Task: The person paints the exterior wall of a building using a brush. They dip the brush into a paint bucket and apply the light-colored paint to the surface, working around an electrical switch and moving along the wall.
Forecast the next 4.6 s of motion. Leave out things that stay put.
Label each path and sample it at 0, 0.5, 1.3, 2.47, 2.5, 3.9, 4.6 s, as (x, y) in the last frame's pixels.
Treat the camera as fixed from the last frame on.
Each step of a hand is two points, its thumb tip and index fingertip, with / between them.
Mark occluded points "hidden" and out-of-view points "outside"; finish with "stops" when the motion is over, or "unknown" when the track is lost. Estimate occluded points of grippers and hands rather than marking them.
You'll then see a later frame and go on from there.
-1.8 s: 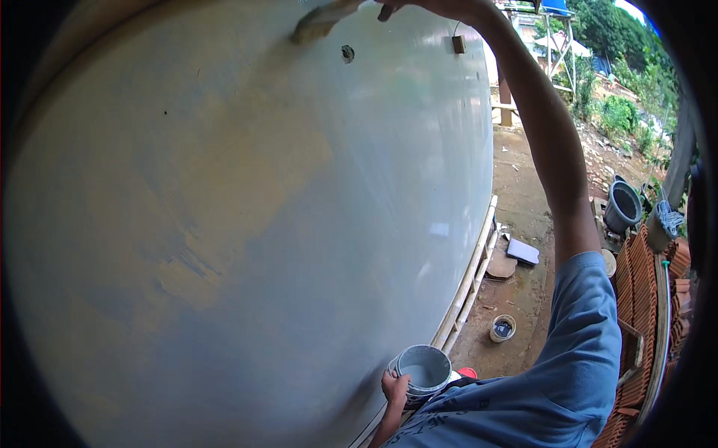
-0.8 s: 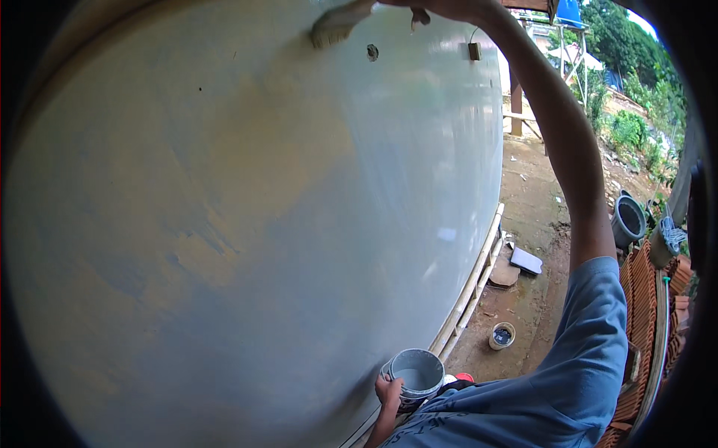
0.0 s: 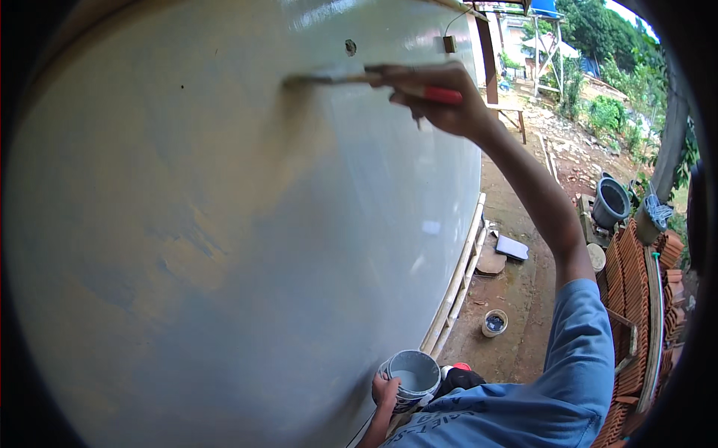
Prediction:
paintbrush with red-tipped wooden handle: (342, 80) (404, 250) (389, 151) (416, 296) (419, 306) (395, 213) (433, 308)
small bucket of gray paint: (411, 377) (413, 374) (420, 370) (414, 367) stops
left hand: (400, 379)/(390, 377) (402, 379)/(390, 379) (408, 376)/(395, 375) (404, 374)/(391, 375) (403, 374)/(390, 375) (403, 373)/(388, 369) (405, 369)/(390, 361)
right hand: (396, 103)/(381, 89) (428, 271)/(417, 263) (416, 186)/(407, 175) (437, 296)/(426, 295) (438, 305)/(428, 305) (422, 218)/(409, 215) (444, 314)/(437, 312)

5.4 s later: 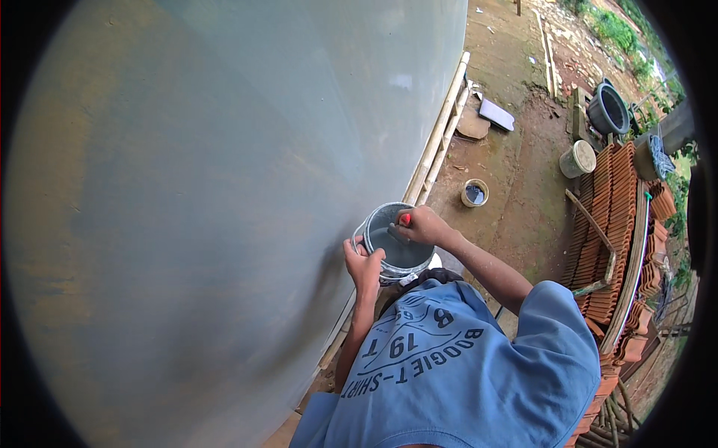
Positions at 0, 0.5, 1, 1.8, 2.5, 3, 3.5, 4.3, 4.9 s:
paintbrush with red-tipped wooden handle: (398, 228) (401, 228) (405, 220) (391, 233) (398, 138) hidden hidden (253, 103) (227, 101)
small bucket of gray paint: (396, 242) (394, 237) (393, 237) (391, 242) (390, 244) (389, 247) (384, 251) (381, 259) (386, 263)
left hand: (381, 251)/(363, 238) (380, 249)/(363, 237) (379, 248)/(361, 236) (378, 256)/(359, 244) (375, 254)/(358, 246) (373, 252)/(356, 246) (371, 257)/(354, 252) (369, 265)/(352, 260) (372, 271)/(354, 266)
right hand: (401, 230)/(403, 225) (406, 221)/(407, 219) (411, 211)/(414, 211) (391, 225)/(392, 222) (426, 132)/(417, 124) unknown

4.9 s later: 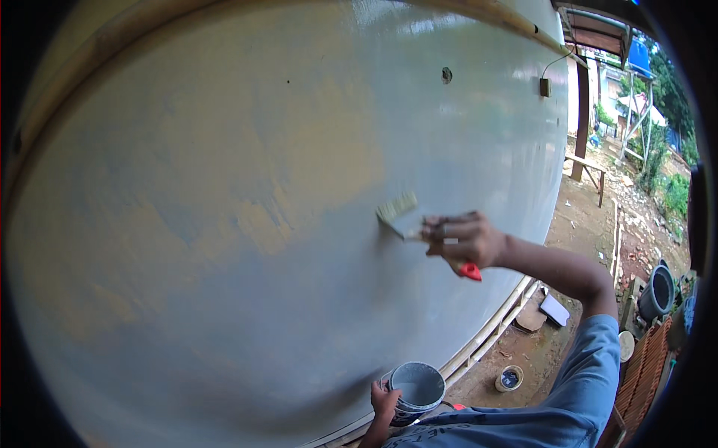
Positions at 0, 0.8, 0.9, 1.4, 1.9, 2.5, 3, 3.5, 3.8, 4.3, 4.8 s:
paintbrush with red-tipped wooden handle: (415, 228) (395, 198) (415, 290) (420, 304) (424, 316) (402, 186) (403, 158) (403, 126) (438, 328) (435, 368) (438, 388)
right hand: (441, 248)/(436, 247) (417, 228)/(413, 225) (433, 300)/(431, 297) (376, 19)/(366, 14) (442, 320)/(435, 322) (419, 222)/(416, 215) (441, 282)/(434, 285) (427, 161)/(418, 157) (451, 339)/(443, 335) (436, 366)/(436, 366) (439, 384)/(442, 387)

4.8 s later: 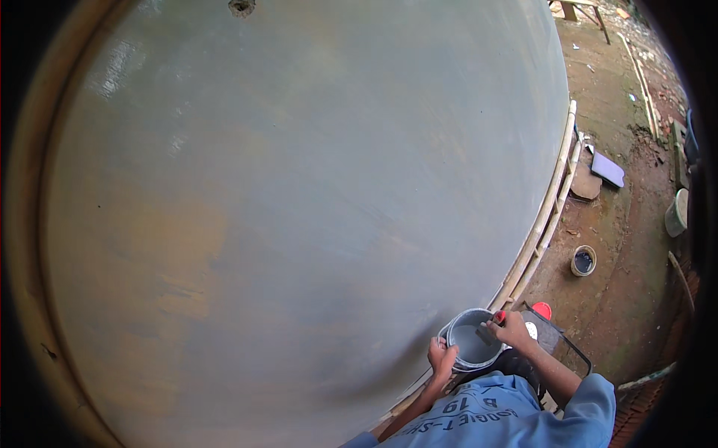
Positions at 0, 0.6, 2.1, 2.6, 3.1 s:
paintbrush with red-tipped wooden handle: (491, 327) (502, 321) (477, 324) (420, 277) (127, 295)
right hand: (491, 323)/(497, 324) (504, 316)/(511, 318) (480, 325)/(484, 321) (435, 247)/(434, 247) (95, 276)/(103, 257)

